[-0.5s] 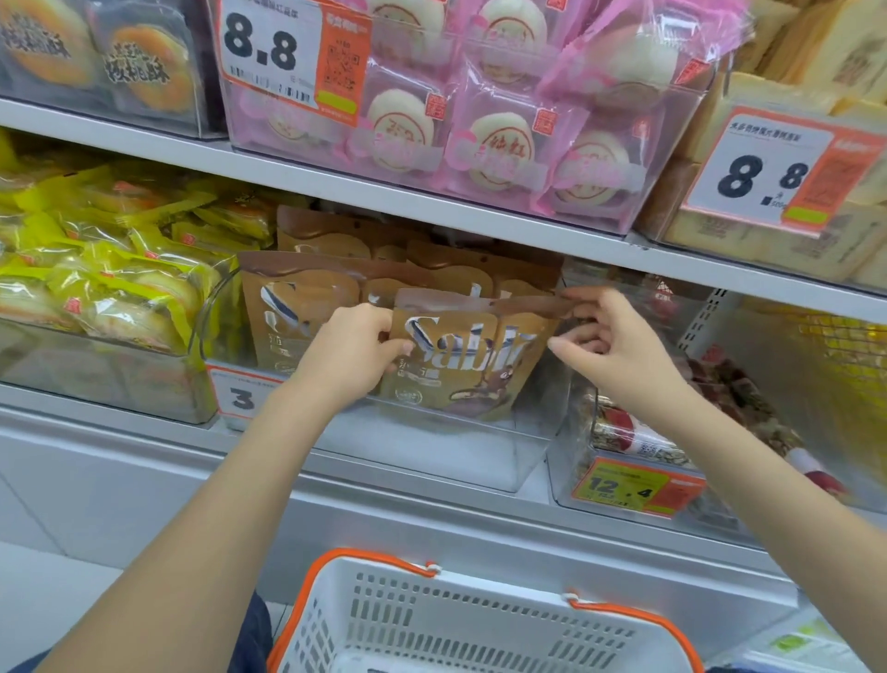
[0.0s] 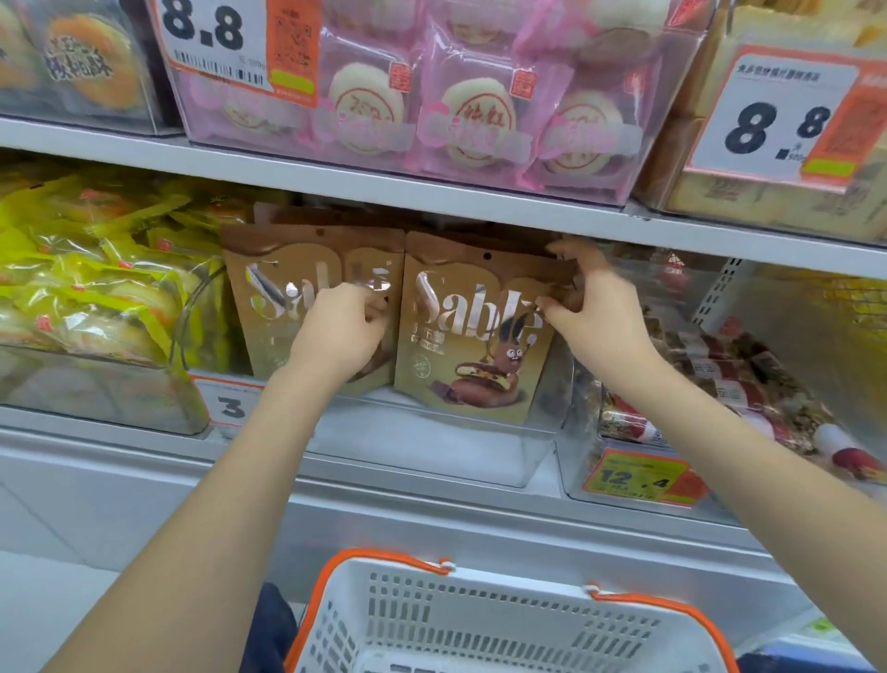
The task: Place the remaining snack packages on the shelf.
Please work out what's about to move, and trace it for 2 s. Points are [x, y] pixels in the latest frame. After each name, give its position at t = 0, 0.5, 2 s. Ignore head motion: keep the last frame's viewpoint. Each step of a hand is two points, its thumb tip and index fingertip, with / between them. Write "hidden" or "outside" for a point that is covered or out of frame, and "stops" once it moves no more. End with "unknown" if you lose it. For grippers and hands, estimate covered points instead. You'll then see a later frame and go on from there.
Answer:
brown Sablé snack pouch: [478, 330] [458, 333] [475, 319]
brown Sablé snack pouch: [310, 303] [316, 308] [332, 303]
left hand: [370, 315]/[384, 310] [277, 341]/[255, 331] [373, 357]/[368, 357]
right hand: [543, 296]/[546, 248] [539, 353]/[494, 273] [469, 406]/[391, 361]

